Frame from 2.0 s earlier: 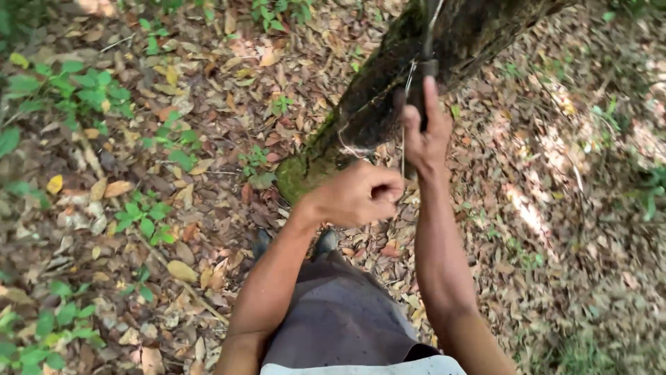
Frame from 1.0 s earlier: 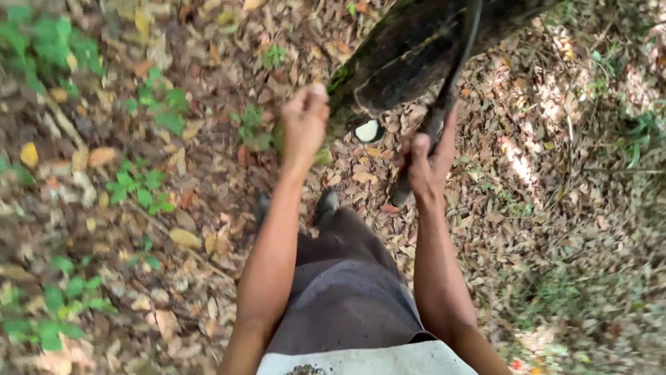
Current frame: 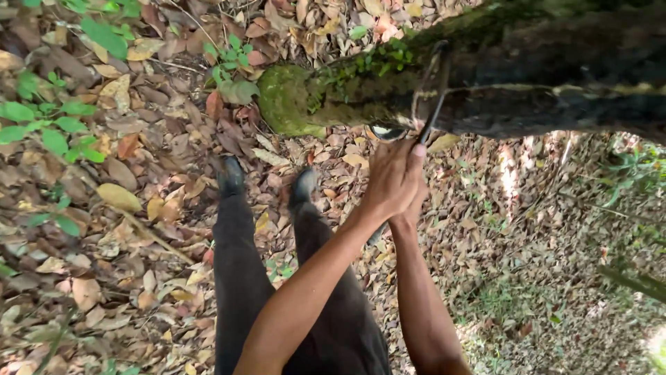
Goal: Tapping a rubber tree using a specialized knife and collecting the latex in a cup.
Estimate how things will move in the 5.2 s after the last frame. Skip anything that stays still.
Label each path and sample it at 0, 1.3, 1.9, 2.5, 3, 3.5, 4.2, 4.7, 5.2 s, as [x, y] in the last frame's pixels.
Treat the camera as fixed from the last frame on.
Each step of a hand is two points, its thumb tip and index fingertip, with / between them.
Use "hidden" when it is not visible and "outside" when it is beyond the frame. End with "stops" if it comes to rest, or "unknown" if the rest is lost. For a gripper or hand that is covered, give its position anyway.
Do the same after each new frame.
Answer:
long curved tapping knife: [424, 138] [404, 186] [405, 198] [430, 176] [433, 194] [442, 154] [441, 125] [442, 135] [447, 138]
left hand: [419, 152]/[427, 135] [406, 195]/[406, 210] [413, 205]/[408, 212] [390, 182]/[400, 166] [442, 205]/[441, 193] [456, 181]/[454, 175] [457, 148]/[448, 135] [461, 160]/[452, 153] [463, 166]/[457, 158]
right hand: [396, 165]/[392, 173] [380, 218]/[371, 222] [389, 229]/[388, 225] [424, 195]/[413, 202] [430, 210]/[428, 203] [439, 179]/[439, 174] [448, 142]/[446, 148] [446, 135]/[438, 140] [445, 138]/[440, 136]

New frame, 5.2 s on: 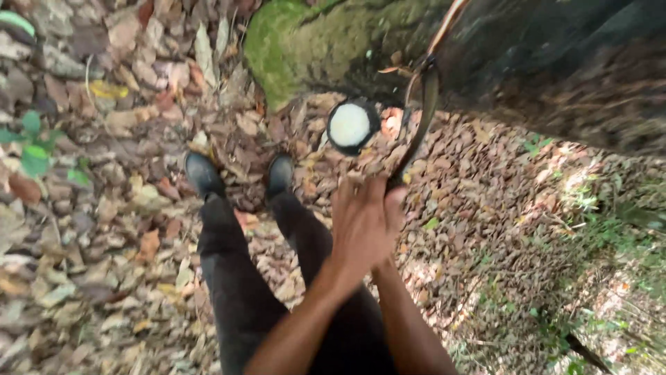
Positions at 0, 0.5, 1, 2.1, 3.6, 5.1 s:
long curved tapping knife: [398, 175] [375, 203] [408, 163] [409, 138] [436, 157] [454, 115]
left hand: [405, 190]/[400, 185] [379, 217]/[374, 215] [420, 185]/[408, 173] [417, 175]/[402, 171] [442, 172]/[434, 166] [466, 130]/[458, 121]
right hand: [384, 191]/[378, 190] [389, 182]/[374, 181] [401, 188]/[382, 190] [424, 161]/[414, 166] [437, 167]/[419, 177] [457, 118]/[448, 133]

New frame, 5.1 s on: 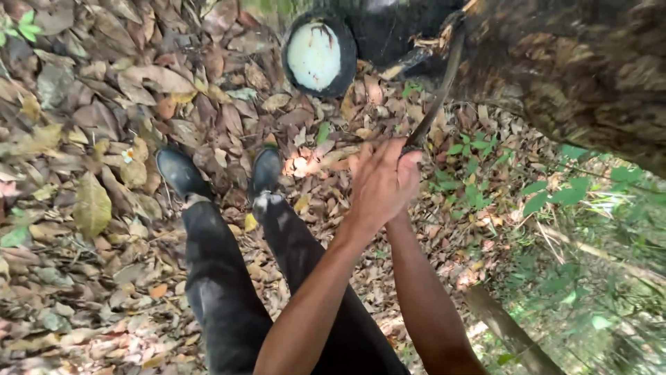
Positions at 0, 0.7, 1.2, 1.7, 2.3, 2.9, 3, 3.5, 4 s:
long curved tapping knife: [414, 141] [424, 190] [459, 185] [473, 181] [463, 171] [441, 169] stops
black latex collection cup: [317, 55] [317, 55] [317, 55] [317, 55] [317, 55] [317, 55] [317, 55] [231, 55] [321, 54]
left hand: [413, 161]/[412, 148] [382, 145]/[392, 133] [438, 30]/[436, 16] [416, 86]/[417, 78] [414, 86]/[408, 59] [310, 82]/[304, 73] [312, 66]/[277, 50] [235, 75]/[249, 72] [297, 72]/[272, 51]
right hand: [406, 152]/[384, 159] [403, 211]/[388, 219] [423, 206]/[408, 208] [436, 197]/[424, 197] [426, 193]/[413, 198] [408, 194]/[394, 201] [412, 196]/[397, 200] stops

